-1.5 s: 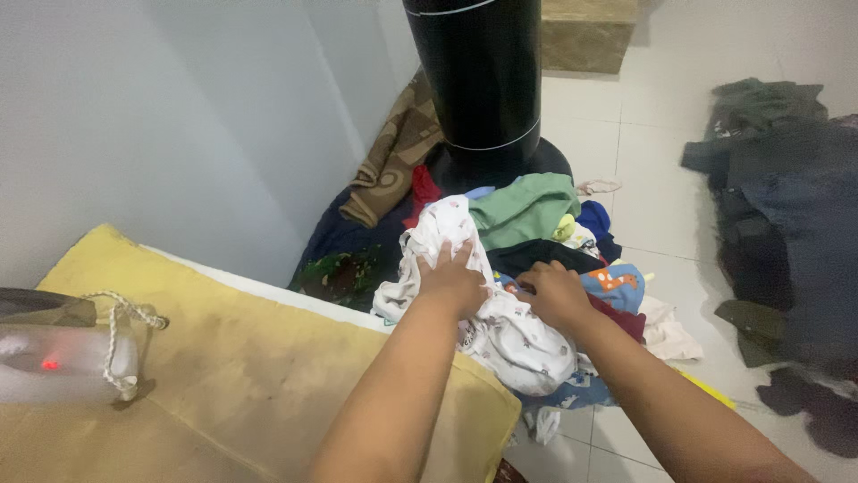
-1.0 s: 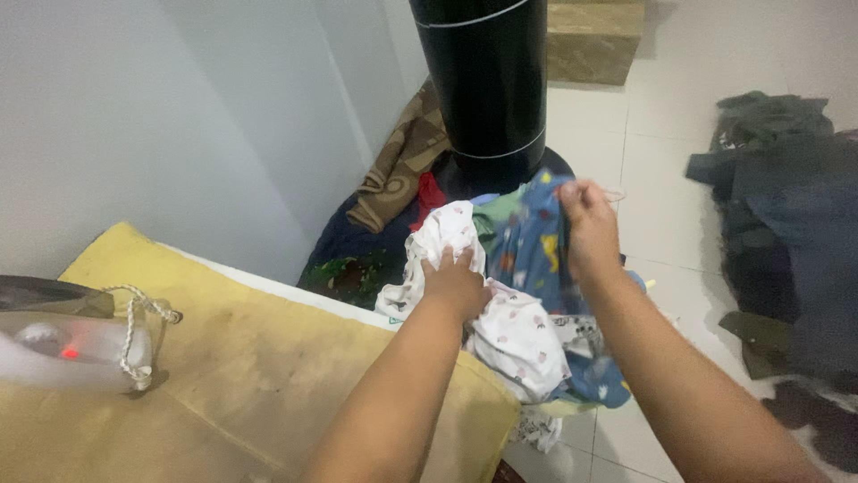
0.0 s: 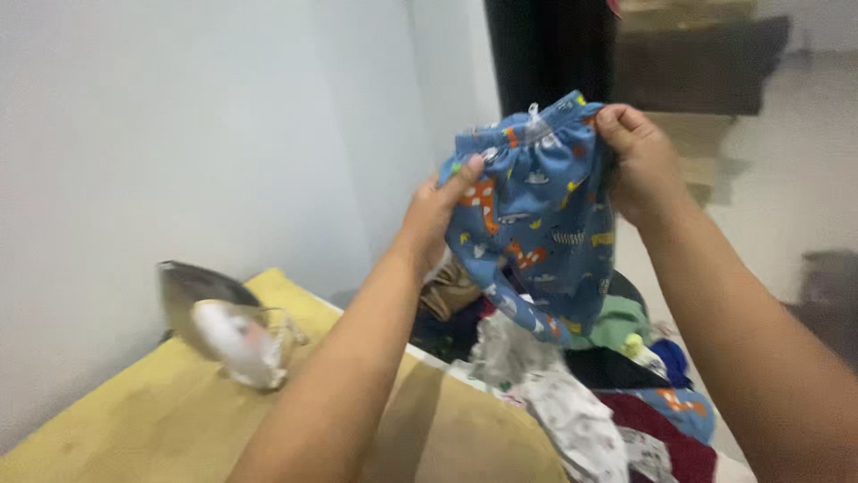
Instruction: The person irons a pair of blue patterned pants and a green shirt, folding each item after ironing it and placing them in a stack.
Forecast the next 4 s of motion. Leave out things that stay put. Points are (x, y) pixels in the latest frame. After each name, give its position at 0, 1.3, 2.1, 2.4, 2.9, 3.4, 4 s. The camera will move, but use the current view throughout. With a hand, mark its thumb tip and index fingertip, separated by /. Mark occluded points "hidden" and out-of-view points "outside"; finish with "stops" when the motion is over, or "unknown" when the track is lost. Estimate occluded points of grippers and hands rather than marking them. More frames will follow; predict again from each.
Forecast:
blue animal-print pants: (534, 215) outside outside outside outside outside outside
white electric iron: (225, 329) (225, 329) (225, 329) (225, 329) (213, 316) (201, 319) (201, 319)
left hand: (474, 161)/(487, 164) outside outside outside outside outside outside
right hand: (601, 111)/(593, 123) (284, 464)/(294, 450) (271, 414)/(278, 404) (299, 377)/(322, 354) (273, 335)/(285, 314) (315, 470)/(330, 446) (241, 301)/(248, 274)

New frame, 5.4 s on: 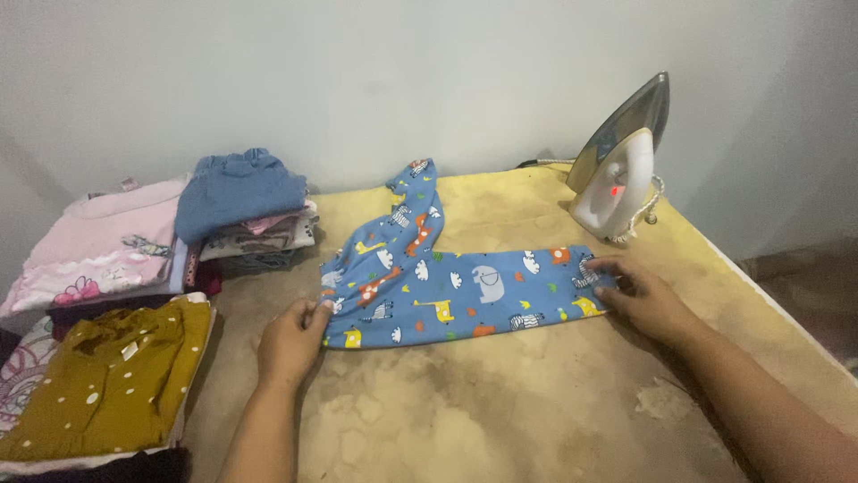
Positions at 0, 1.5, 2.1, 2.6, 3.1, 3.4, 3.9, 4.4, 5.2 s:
blue animal-print pants: (449, 288) (415, 297) (402, 302) (405, 300) (390, 264) (404, 283) (384, 268) (402, 294) (444, 294)
white electric iron: (619, 168) (526, 285) (484, 295) (480, 351) (394, 346) (443, 344) (418, 311) (485, 308) (601, 273)
right hand: (598, 295)/(588, 274) (494, 262)/(519, 245) (449, 271)/(475, 254) (459, 341)/(479, 312) (371, 331)/(396, 301) (423, 330)/(450, 305) (391, 289)/(421, 266) (450, 279)/(484, 268) (569, 237)/(601, 241)

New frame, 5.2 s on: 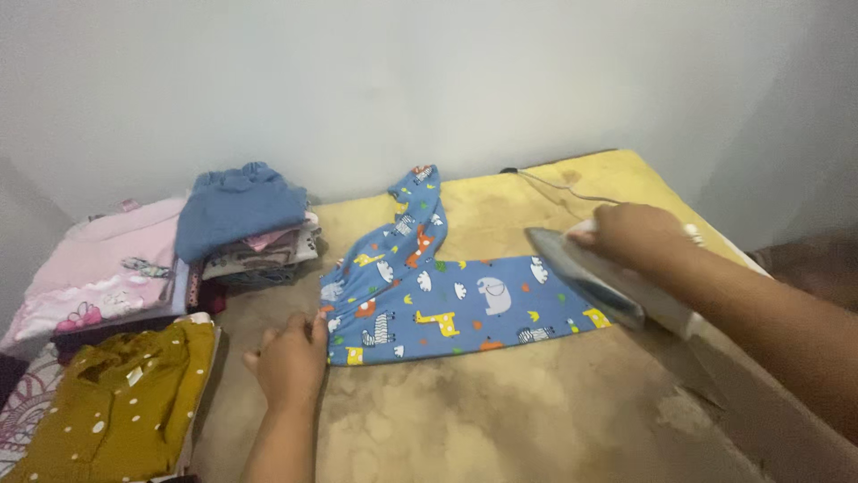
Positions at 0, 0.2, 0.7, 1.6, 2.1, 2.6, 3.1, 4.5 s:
blue animal-print pants: (449, 302) (450, 303) (438, 306) (394, 388) (410, 382) (434, 392) (436, 411) (450, 323)
white electric iron: (610, 278) (644, 260) (658, 249) (658, 249) (658, 249) (658, 249) (658, 249) (669, 254)
left hand: (322, 320)/(309, 326) (326, 316)/(308, 324) (334, 321)/(330, 327) (265, 372)/(259, 367) (252, 365)/(244, 354) (240, 419)/(241, 388) (238, 469)/(250, 445) (326, 330)/(300, 310)
right hand: (575, 239)/(608, 241) (608, 220)/(643, 232) (569, 334)/(562, 317) (417, 248)/(395, 232) (489, 195)/(479, 194) (586, 278)/(576, 269) (613, 384)/(602, 373) (592, 234)/(597, 203)

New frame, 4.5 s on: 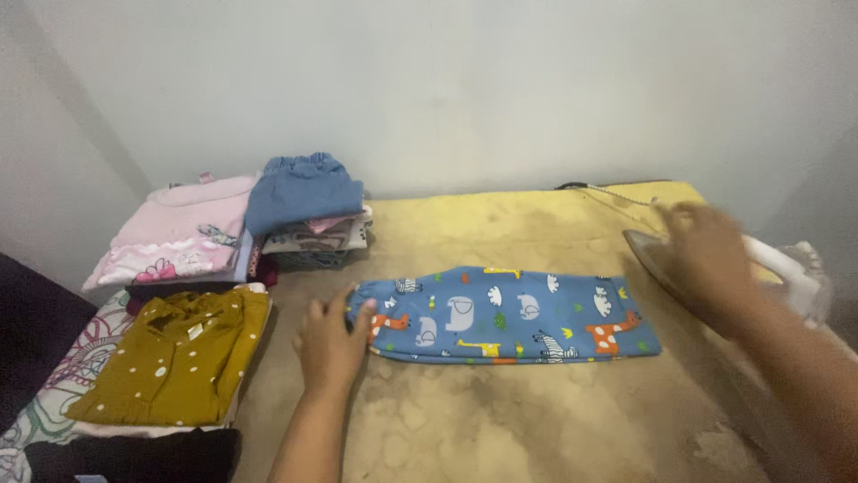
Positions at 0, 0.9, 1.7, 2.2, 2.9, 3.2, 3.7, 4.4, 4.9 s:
blue animal-print pants: (496, 318) (452, 325) (441, 319) (411, 307) (389, 336) (466, 328) stops
white electric iron: (731, 282) (534, 307) (511, 359) (429, 353) (437, 332) (473, 354) (479, 311) (562, 303) (643, 309)
left hand: (373, 308)/(351, 286) (349, 301)/(342, 288) (342, 301)/(328, 280) (339, 302)/(323, 283) (344, 301)/(326, 283) (353, 297)/(328, 283) (439, 329)/(399, 290) stops
right hand: (646, 252)/(655, 222) (522, 288)/(532, 264) (495, 344)/(492, 312) (416, 333)/(424, 309) (416, 301)/(435, 283) (454, 321)/(467, 293) (452, 275)/(472, 266) (521, 265)/(542, 258) (596, 266)/(618, 257)

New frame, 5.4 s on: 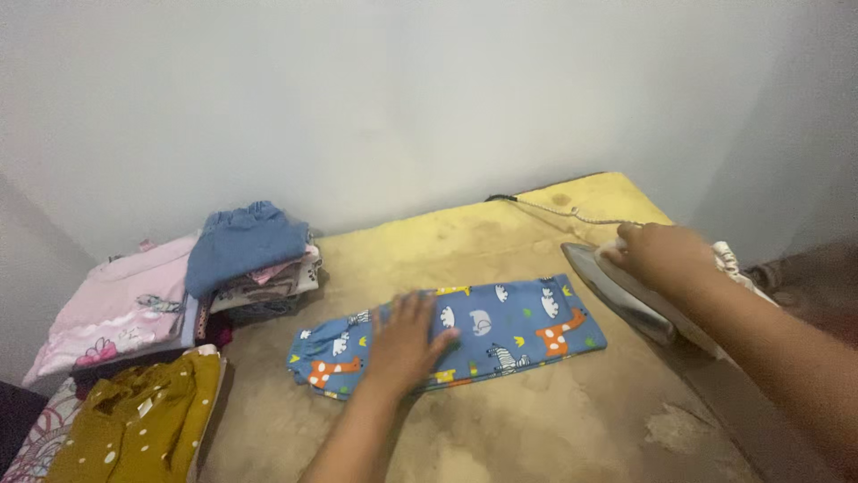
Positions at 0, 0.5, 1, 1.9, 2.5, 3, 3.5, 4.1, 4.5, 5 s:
blue animal-print pants: (463, 333) (465, 340) (461, 325) (486, 213) (469, 199) (500, 343) (493, 328) (486, 328) (493, 323) (401, 297)
white electric iron: (643, 288) (662, 287) stops
left hand: (456, 334)/(431, 295) (503, 312)/(489, 291) (507, 274)/(493, 267) (413, 139)/(403, 96) (405, 122)/(394, 106) (457, 440)/(459, 412) (445, 296)/(424, 267) (442, 287)/(429, 285) (474, 320)/(470, 334) (368, 273)/(387, 273)
right hand: (607, 251)/(628, 243) (575, 367)/(563, 377) (515, 336)/(497, 353) (525, 126)/(519, 84) (515, 107)/(516, 93) (587, 402)/(564, 385) (538, 282)/(540, 279) (461, 306)/(465, 268) (463, 312)/(468, 274) (475, 272)/(475, 264)

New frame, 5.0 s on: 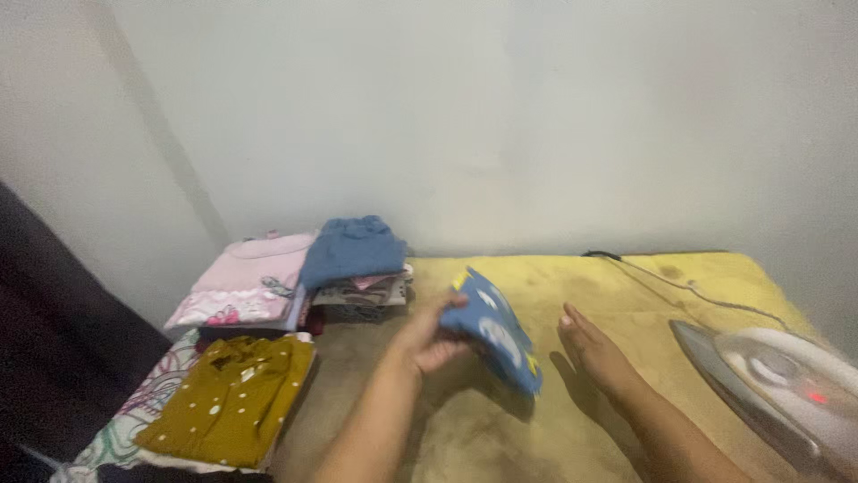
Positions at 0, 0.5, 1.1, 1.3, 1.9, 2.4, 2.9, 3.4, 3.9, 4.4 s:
blue animal-print pants: (492, 329) (350, 236) (356, 239) (356, 239) (356, 239) (356, 239) (356, 239) (356, 239) hidden hidden
white electric iron: (778, 396) (778, 396) (778, 396) (778, 396) (778, 396) (806, 337) (824, 316) (823, 283) (850, 281) (850, 281)
left hand: (463, 297)/(478, 301) (313, 238)/(319, 235) (346, 229)/(321, 203) (392, 240)/(368, 219) (470, 279)/(445, 246) (544, 346)/(511, 320) (548, 347)/(515, 320) (574, 367)/(542, 333) outside outside
right hand: (568, 321)/(567, 311) (519, 351)/(529, 329) (517, 356)/(523, 334) (518, 361)/(524, 336) (685, 317)/(693, 296) (809, 296)/(811, 292) (844, 348)/(856, 333) (793, 325)/(813, 300) outside outside

